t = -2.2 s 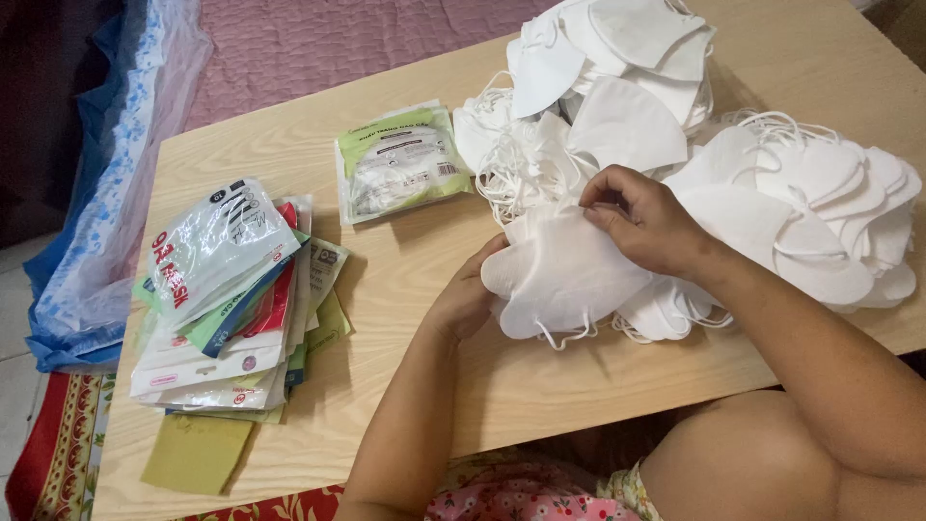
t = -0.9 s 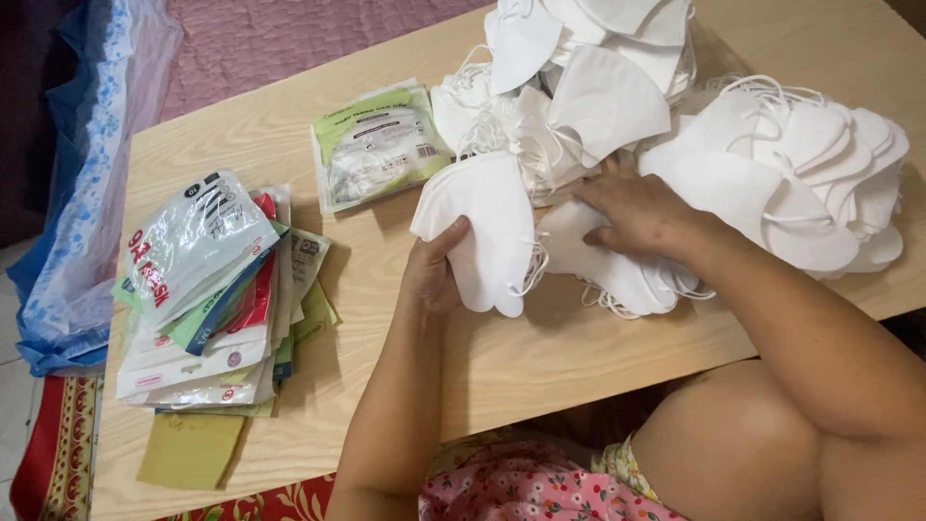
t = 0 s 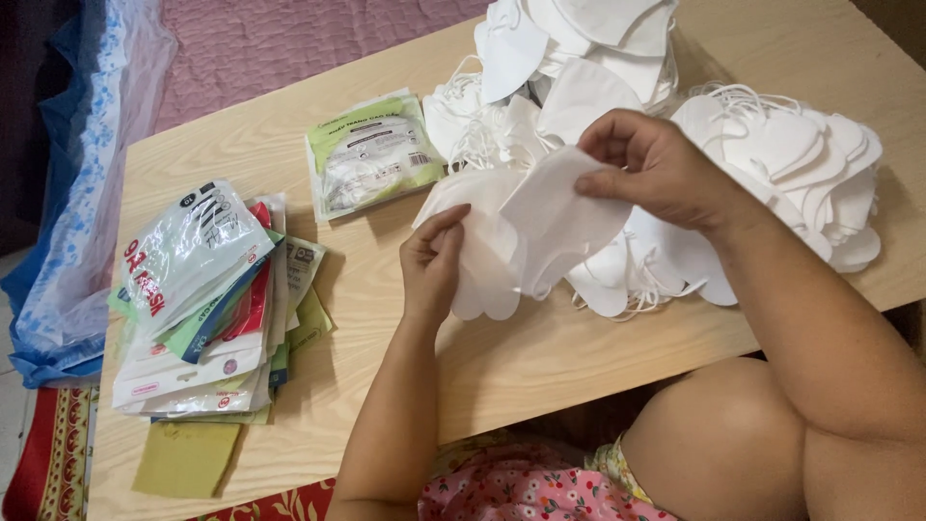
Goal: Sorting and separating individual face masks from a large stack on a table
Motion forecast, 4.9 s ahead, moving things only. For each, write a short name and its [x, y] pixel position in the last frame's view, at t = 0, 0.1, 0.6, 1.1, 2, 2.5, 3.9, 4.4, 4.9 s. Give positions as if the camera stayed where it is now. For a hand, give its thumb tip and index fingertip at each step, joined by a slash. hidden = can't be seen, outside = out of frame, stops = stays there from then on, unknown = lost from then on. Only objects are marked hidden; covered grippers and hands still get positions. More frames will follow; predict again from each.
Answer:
bunch of folded white masks: [472, 243] [480, 253] [484, 256] [468, 254] [472, 252] [468, 247] [498, 277] [496, 289] [511, 276]
folded white mask: [564, 217] [535, 246] [495, 252] [474, 250] hidden hidden hidden hidden hidden
folded white mask: hidden hidden [583, 252] [586, 234] [479, 247] [475, 243] [504, 271] hidden hidden
folded white mask: hidden hidden hidden hidden [592, 253] [605, 241] [620, 237] [571, 207] [524, 254]
left hand: [460, 231]/[465, 211] [440, 215]/[476, 206] [449, 222]/[451, 203] [433, 223]/[433, 206] [440, 228]/[438, 208] [431, 227]/[432, 213] [477, 247]/[483, 233] [472, 223]/[489, 226] [491, 242]/[489, 231]
right hand: [577, 188]/[578, 149] [543, 211]/[544, 168] [566, 240]/[567, 202] [590, 203]/[594, 184] [587, 250]/[581, 195] [609, 216]/[599, 173] [639, 188]/[642, 171] [635, 160]/[631, 147] [616, 218]/[613, 182]

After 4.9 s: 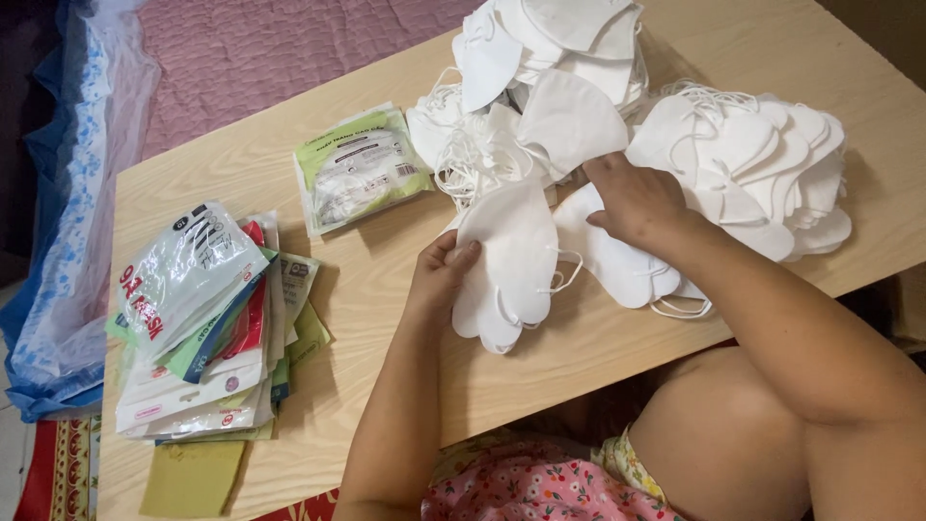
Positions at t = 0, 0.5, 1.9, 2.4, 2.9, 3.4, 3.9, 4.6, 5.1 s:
folded white mask: [608, 249] [608, 249] [607, 266] [599, 222] [525, 258] [511, 266] [508, 266] [508, 264] hidden
folded white mask: hidden hidden hidden hidden [624, 282] [624, 282] [624, 282] [613, 273] [536, 260]
left hand: [478, 244]/[475, 233] [473, 245]/[470, 236] [469, 247]/[469, 237] [469, 246]/[469, 238] [450, 217]/[487, 234] [478, 239]/[478, 238] stops
right hand: [596, 213]/[591, 178] [611, 183]/[613, 184] [622, 221]/[620, 194] [629, 158]/[634, 169] [556, 194]/[550, 192] [611, 210]/[601, 199] [625, 220]/[622, 220] [621, 220]/[610, 206] [552, 218]/[549, 202]

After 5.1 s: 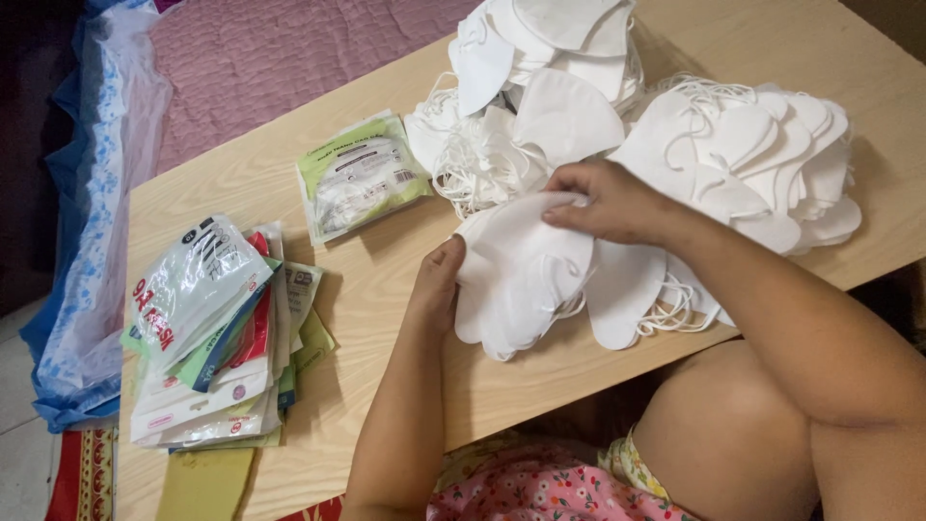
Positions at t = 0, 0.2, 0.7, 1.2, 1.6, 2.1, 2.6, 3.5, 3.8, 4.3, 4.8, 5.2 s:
bunch of folded white masks: [502, 287] [506, 278] [502, 269] [517, 265] [546, 258] [554, 256] [544, 257] [544, 242] [531, 239] [560, 240] [541, 241] [542, 246]
folded white mask: [532, 260] [520, 268] [510, 264] hidden hidden hidden hidden hidden hidden hidden hidden hidden
folded white mask: [625, 289] [625, 289] [609, 248] [597, 199] [593, 218] [569, 232] [595, 219] [545, 207] [523, 201] hidden hidden hidden
folded white mask: hidden hidden [706, 269] [706, 269] [706, 269] [706, 269] [706, 269] [706, 269] [706, 269] [584, 222] [542, 224] [541, 226]
folded white mask: hidden hidden hidden hidden hidden hidden hidden hidden hidden hidden [642, 188] [646, 162]
left hand: [470, 238]/[481, 246] [480, 243]/[478, 240] [473, 238]/[471, 236] [490, 229]/[494, 223] [519, 211]/[522, 210] [518, 218]/[522, 216] [504, 220]/[511, 208] [519, 226]/[509, 195] [502, 220]/[489, 190] [585, 267]/[542, 199] [509, 221]/[436, 180] [497, 223]/[466, 179]
right hand: [548, 218]/[545, 201] [560, 202]/[553, 185] [618, 208]/[615, 193] [611, 152]/[609, 119] [607, 153]/[605, 127] [590, 185]/[596, 145] [618, 144]/[624, 126] [620, 153]/[618, 140] [673, 219]/[665, 192] [594, 182]/[594, 144] [652, 163]/[672, 85] [683, 100]/[692, 85]

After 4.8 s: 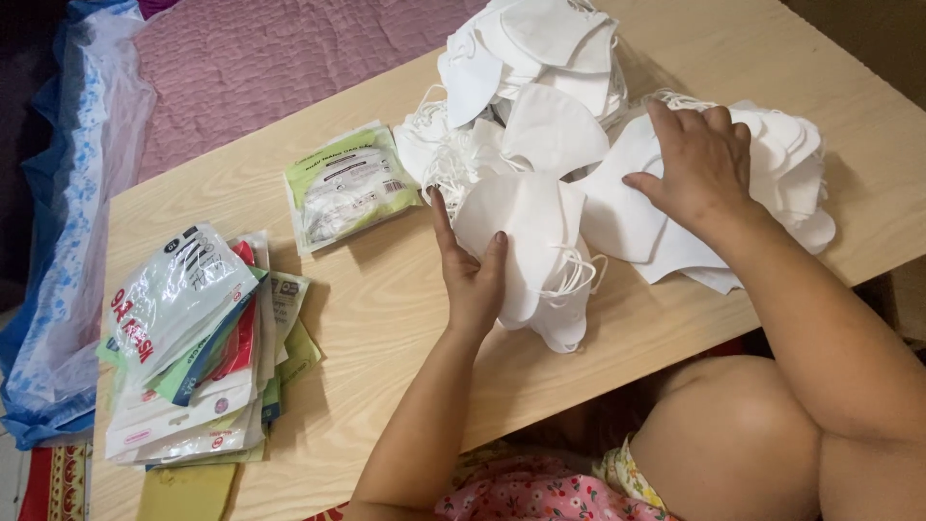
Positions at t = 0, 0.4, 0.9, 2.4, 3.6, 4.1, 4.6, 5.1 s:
bunch of folded white masks: [528, 253] [529, 259] [539, 265] [522, 255] [467, 219] [499, 230] [501, 232] [492, 233]
folded white mask: [625, 203] [629, 178] [540, 250] [508, 230] hidden hidden hidden hidden
folded white mask: hidden hidden hidden hidden [598, 172] [536, 207] [536, 202] [535, 182]
left hand: [497, 233]/[425, 193] [484, 236]/[454, 192] [476, 221]/[506, 216] [491, 232]/[492, 217] [453, 222]/[454, 210] [472, 224]/[482, 225] [475, 220]/[486, 225] [466, 224]/[422, 186]
right hand: [635, 179]/[653, 105] [663, 120]/[671, 106] [515, 336]/[509, 331] [578, 179]/[585, 163] [655, 117]/[667, 114] [572, 167]/[575, 169] [576, 162]/[580, 164] [590, 144]/[594, 145]

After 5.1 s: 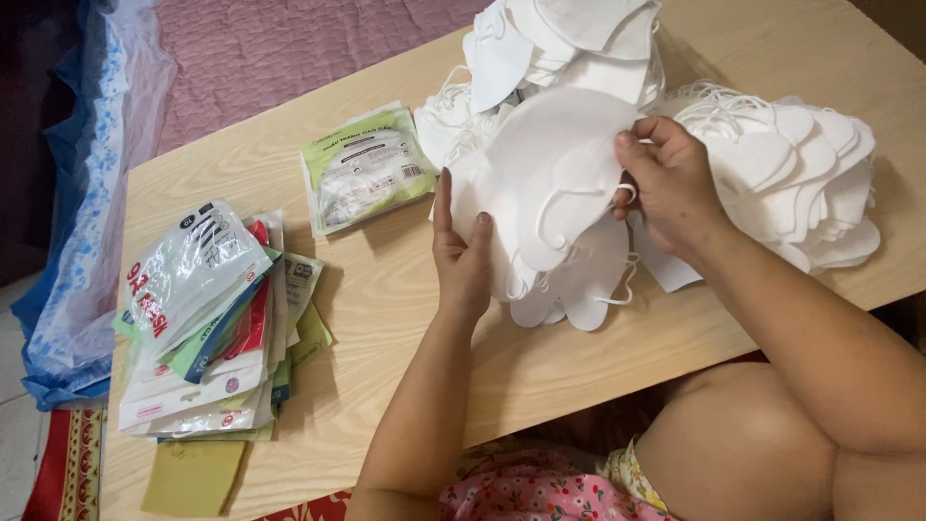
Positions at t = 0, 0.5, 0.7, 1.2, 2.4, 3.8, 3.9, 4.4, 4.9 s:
bunch of folded white masks: [509, 224] [474, 205] [455, 230] [450, 251] [440, 245] [441, 246] [441, 246] [443, 245] [470, 252]
folded white mask: [557, 174] [477, 202] [448, 225] [442, 248] [430, 242] [435, 244] [435, 244] [440, 242] hidden
folded white mask: [599, 149] [599, 149] [599, 149] [592, 162] [522, 67] stops
folded white mask: hidden [571, 261] [571, 261] [571, 261] [571, 261] [545, 254] [546, 254] [586, 184] [501, 250]
left hand: [484, 213]/[440, 172] [442, 208]/[437, 190] [429, 230]/[424, 212] [422, 250]/[420, 232] [413, 245]/[412, 226] [409, 228]/[412, 228] [407, 226]/[411, 227] [416, 231]/[422, 229] [442, 225]/[456, 236]
right hand: [618, 136]/[622, 138] [600, 197]/[616, 172] [597, 231]/[612, 184] [586, 254]/[608, 175] [572, 162]/[569, 140] [561, 238]/[568, 187] [574, 226]/[579, 194] [621, 126]/[630, 108] [542, 180]/[548, 172]

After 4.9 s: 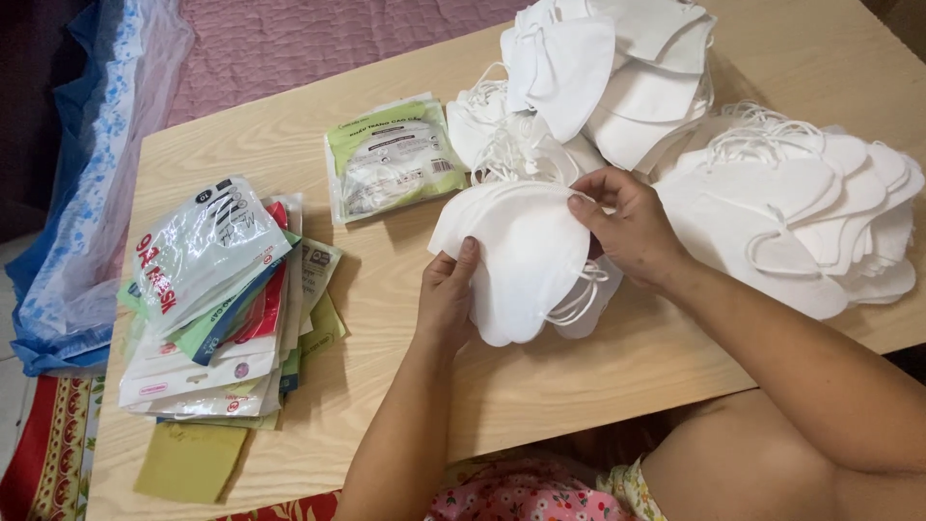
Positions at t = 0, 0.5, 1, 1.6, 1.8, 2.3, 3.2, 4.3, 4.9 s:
bunch of folded white masks: [499, 260] [506, 260] [497, 262] [487, 255] [470, 249] [511, 266] [563, 264] [572, 260] [577, 254]
folded white mask: [528, 260] [523, 263] [539, 243] [488, 252] [461, 249] [508, 263] hidden hidden hidden
folded white mask: [590, 301] [590, 301] [590, 301] [590, 301] [591, 271] [685, 195] [710, 277] [625, 256] [632, 260]
left hand: [473, 230]/[485, 242] [456, 229]/[473, 236] [448, 226]/[467, 241] [445, 228]/[450, 219] [433, 227]/[453, 219] [470, 246]/[474, 231] [540, 228]/[542, 233] [521, 214]/[532, 216] [557, 233]/[494, 184]
right hand: [579, 193]/[585, 185] [580, 198]/[579, 194] [607, 187]/[606, 178] [596, 198]/[594, 187] [591, 234]/[597, 195] [702, 156]/[702, 129] [692, 188]/[695, 173] [659, 173]/[661, 166] [601, 196]/[620, 173]

